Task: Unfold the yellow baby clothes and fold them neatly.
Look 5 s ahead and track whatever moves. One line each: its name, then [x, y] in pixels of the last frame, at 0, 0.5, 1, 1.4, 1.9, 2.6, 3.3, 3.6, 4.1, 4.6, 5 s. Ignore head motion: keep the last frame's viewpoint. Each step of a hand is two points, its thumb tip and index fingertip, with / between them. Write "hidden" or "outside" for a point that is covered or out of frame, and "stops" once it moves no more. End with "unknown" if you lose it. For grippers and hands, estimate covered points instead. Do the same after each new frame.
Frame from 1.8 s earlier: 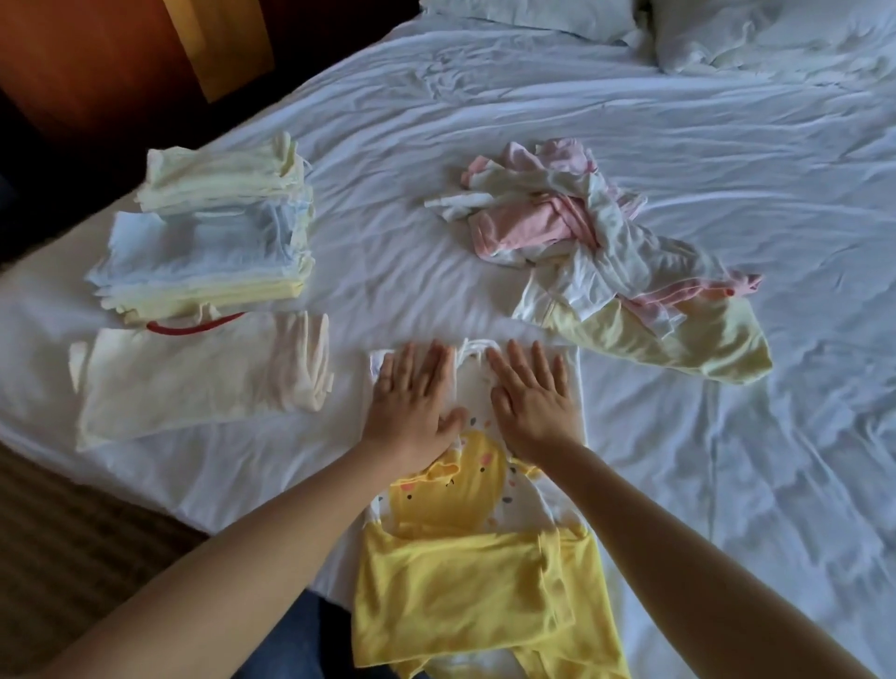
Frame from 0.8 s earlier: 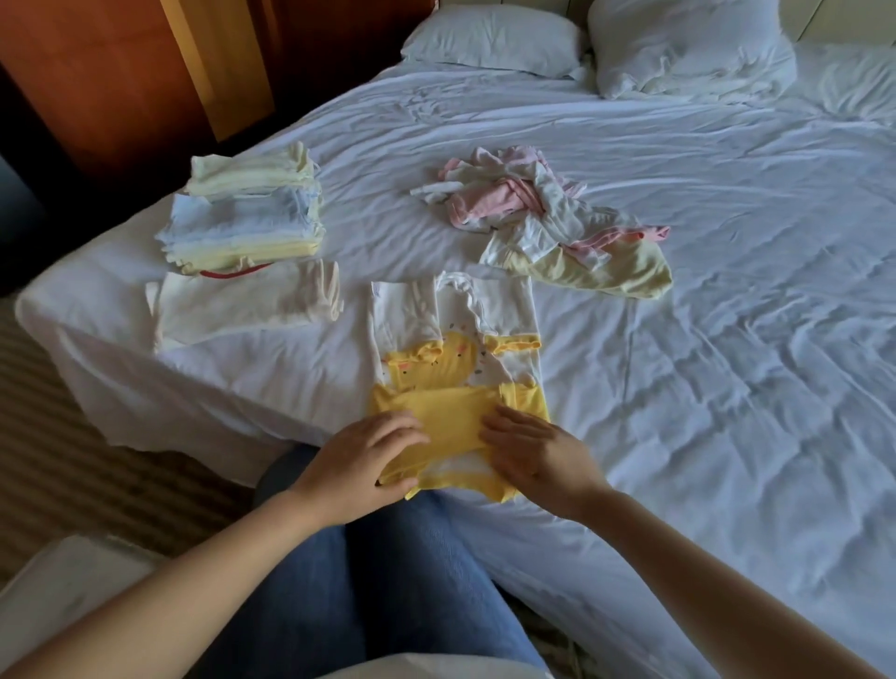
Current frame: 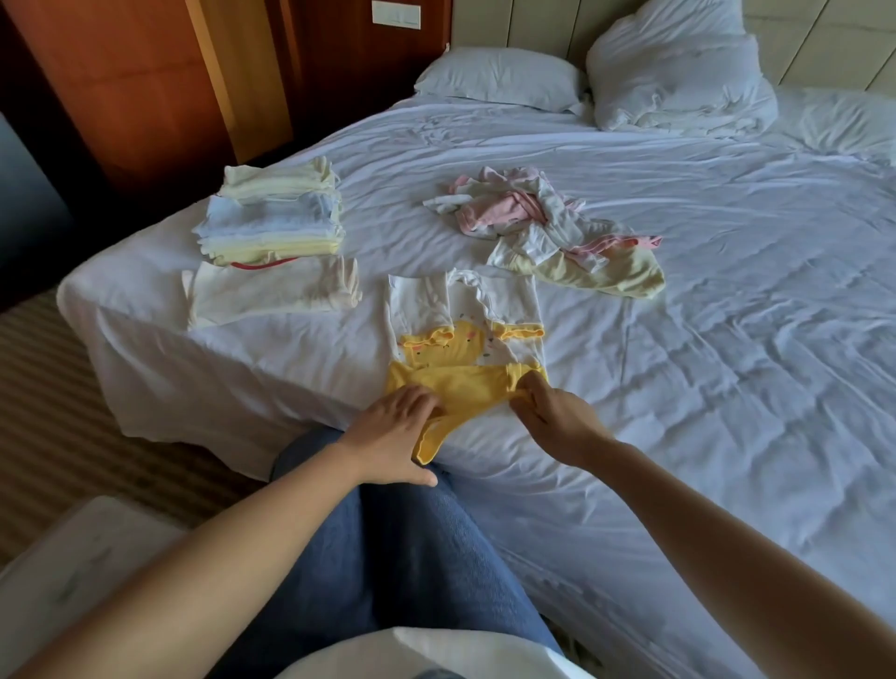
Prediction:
yellow and white baby romper: [465, 356] [465, 338] [468, 316] [463, 342] [464, 335] [465, 337] [441, 298] [348, 273] [291, 310] stops
left hand: [437, 474]/[438, 403] [421, 365]/[415, 361] [416, 246]/[404, 252] [421, 278]/[412, 265] [454, 307]/[441, 280] [419, 302]/[411, 289] [370, 264]/[377, 246] [275, 228]/[267, 211] [215, 274]/[209, 260] [257, 272]/[259, 266] [267, 285]/[258, 266]
right hand: [514, 400]/[524, 396] [512, 356]/[518, 356] [498, 244]/[504, 244] [484, 273]/[490, 268] [473, 295]/[481, 280] [506, 296]/[510, 285] [494, 262]/[483, 246] [395, 234]/[385, 220] [331, 263]/[322, 251] [271, 262]/[279, 252] [279, 284]/[285, 258]

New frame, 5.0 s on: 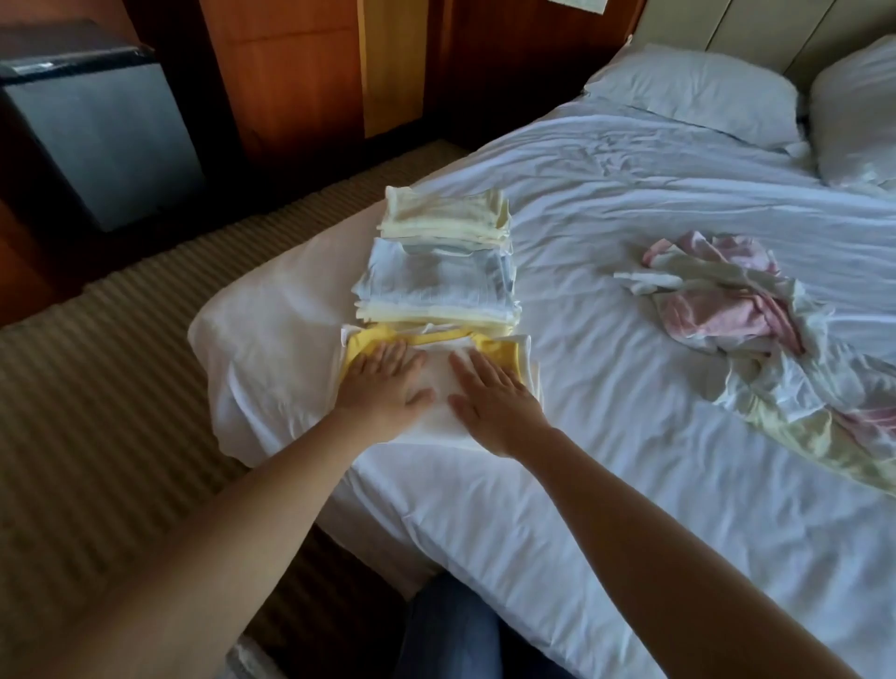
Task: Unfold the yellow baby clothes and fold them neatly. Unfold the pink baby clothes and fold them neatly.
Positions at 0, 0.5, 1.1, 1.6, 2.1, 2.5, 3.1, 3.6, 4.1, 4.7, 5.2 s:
yellow and white baby romper: [437, 384] [409, 367] stops
pink and white unicorn baby romper: [795, 336] [795, 336] [795, 336] [792, 351] [793, 355] [836, 342] [792, 502] [767, 514] [781, 579] [725, 516] [734, 527]
left hand: [432, 387]/[420, 348] [561, 448]/[558, 395] [828, 461]/[823, 411] [842, 425]/[853, 391] [825, 411]/[834, 408] outside outside outside outside [785, 507]/[763, 506] [774, 501]/[743, 513]
right hand: [451, 395]/[458, 351] [617, 458]/[617, 395] outside/[890, 423] outside outside outside outside outside outside [817, 643]/[878, 617] [861, 653]/outside

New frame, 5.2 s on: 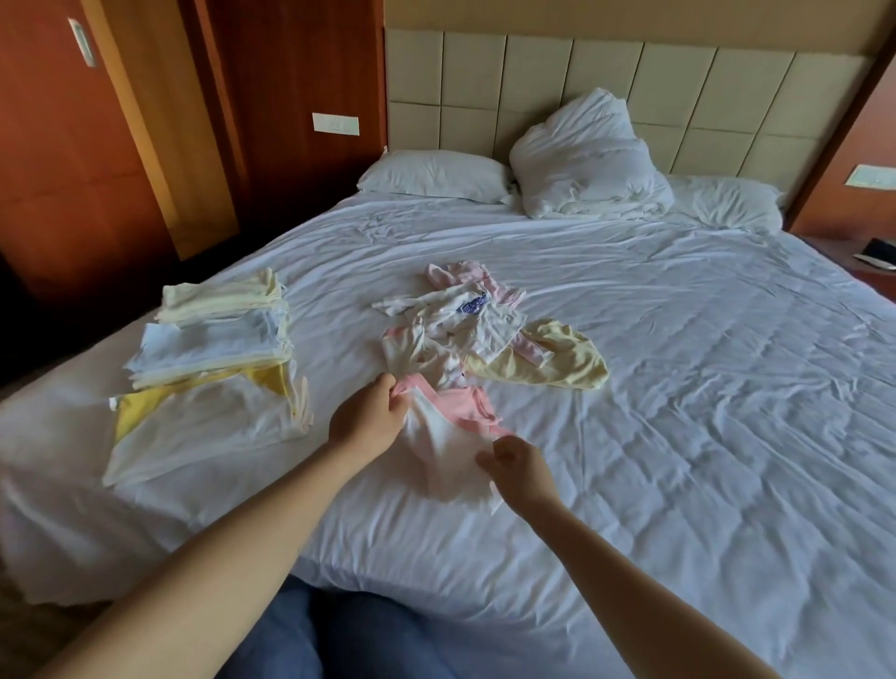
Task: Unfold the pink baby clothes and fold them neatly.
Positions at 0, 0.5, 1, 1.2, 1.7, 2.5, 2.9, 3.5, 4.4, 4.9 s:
pink and white unicorn baby romper: [448, 434] [487, 297] [506, 293] [510, 304] [498, 441] [497, 494] [497, 478] [480, 397] [440, 302] [442, 436]
left hand: [404, 389]/[387, 402] [429, 189]/[416, 208] [464, 82]/[444, 121] [460, 126]/[422, 171] [450, 390]/[396, 396] [436, 477]/[423, 491] [423, 442]/[411, 443] [388, 304]/[384, 308] [349, 282]/[347, 296] [345, 527]/[339, 530]
right hand: [479, 459]/[497, 474] [580, 225]/[581, 238] [646, 53]/[634, 83] [623, 89]/[615, 109] [561, 370]/[558, 375] [560, 473]/[565, 482] [562, 441]/[560, 445] [553, 301]/[555, 304] [531, 280]/[528, 271] [518, 513]/[516, 498]

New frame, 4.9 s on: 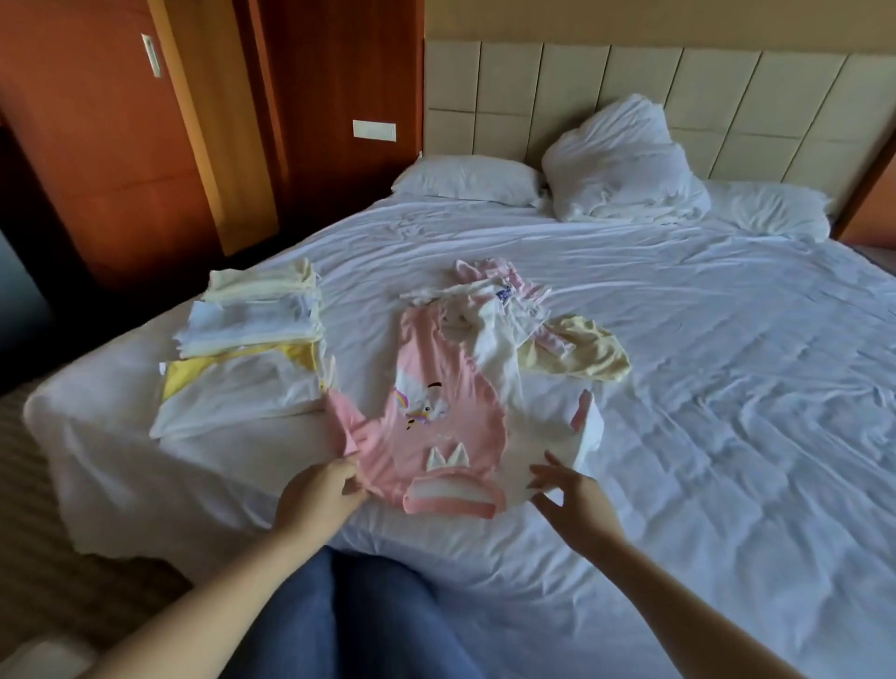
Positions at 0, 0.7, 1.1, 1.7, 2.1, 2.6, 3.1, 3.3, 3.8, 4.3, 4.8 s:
left hand: [364, 492]/[358, 494] [512, 538]/[508, 492] [501, 484]/[502, 483] [543, 480]/[522, 489] [561, 492]/[554, 463] [582, 506]/[576, 460] [487, 390]/[506, 409] [464, 409]/[457, 427] [414, 448]/[422, 421] [441, 488]/[437, 463] [391, 472]/[398, 453]
right hand: [530, 491]/[529, 477] [529, 499]/[525, 491] [566, 481]/[554, 470] [635, 492]/[627, 496] [628, 461]/[616, 440] [637, 449]/[638, 449] [509, 391]/[508, 400] [484, 393]/[476, 403] [483, 470]/[471, 446] [473, 483]/[479, 445] [468, 461]/[465, 445]

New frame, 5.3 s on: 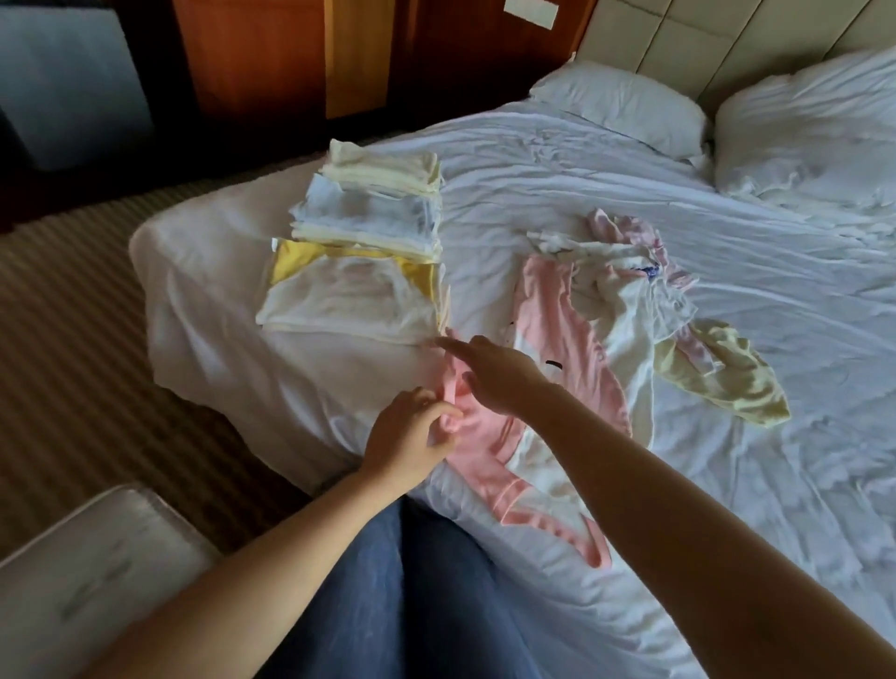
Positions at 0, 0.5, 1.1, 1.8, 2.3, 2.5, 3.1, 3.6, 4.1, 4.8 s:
pink and white unicorn baby romper: [567, 385] [560, 410] [577, 404] [579, 400] [579, 402] [579, 405] [584, 397] [574, 440] [570, 439] [550, 418]
left hand: [452, 441]/[455, 423] [448, 438]/[435, 402] [493, 464]/[493, 451] [516, 478]/[532, 447] [539, 487]/[541, 438] [479, 525]/[524, 454] [496, 449]/[501, 452] [493, 498]/[494, 502] [527, 330]/[524, 338] [518, 291]/[506, 286]
right hand: [468, 367]/[434, 334] [481, 333]/[478, 326] [608, 491]/[594, 462] [611, 455]/[614, 437] [598, 517]/[588, 495] [587, 566]/[591, 498] [644, 506]/[603, 492] [630, 550]/[611, 540] [600, 344]/[583, 329] [549, 294]/[541, 288]

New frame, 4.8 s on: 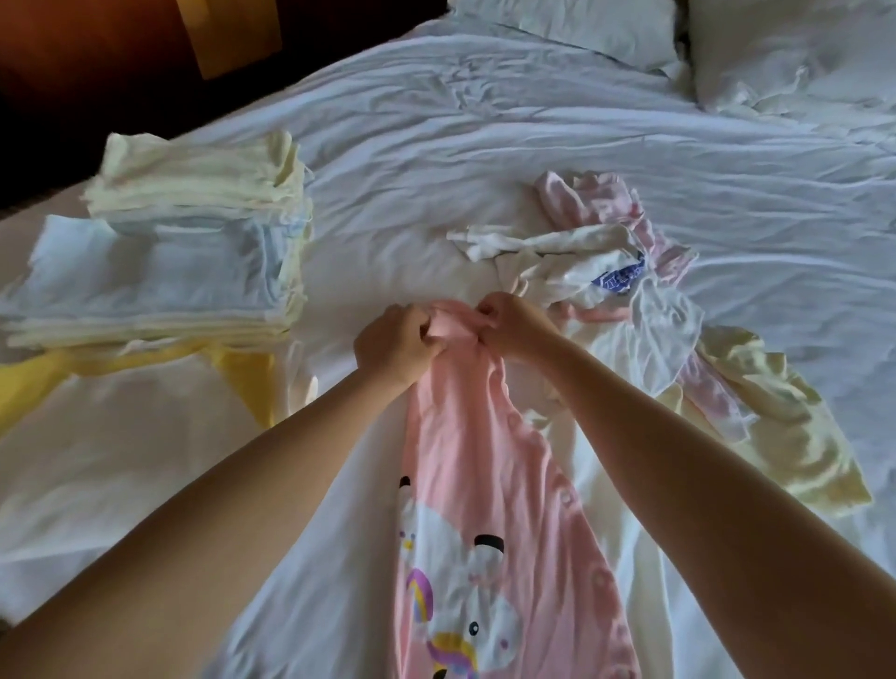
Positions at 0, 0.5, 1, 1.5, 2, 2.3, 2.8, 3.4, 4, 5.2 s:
pink and white unicorn baby romper: [511, 546] [529, 591] [530, 663] [530, 635] [526, 618] [521, 608] [525, 570] [578, 637] [523, 671] [523, 643]
left hand: [442, 340]/[419, 341] [427, 340]/[415, 334] [400, 513]/[419, 507] [422, 420]/[417, 402] [407, 405]/[425, 387] [532, 388]/[527, 380] [575, 418]/[556, 391] [669, 331]/[658, 300] [574, 614]/[597, 601] [533, 451]/[540, 428]
right hand: [490, 335]/[479, 323] [519, 323]/[513, 304] [505, 561]/[479, 535] [518, 445]/[487, 400] [512, 430]/[486, 403] [606, 371]/[587, 341] [621, 340]/[607, 310] [734, 342]/[744, 309] [697, 663]/[638, 629] [632, 465]/[620, 416]

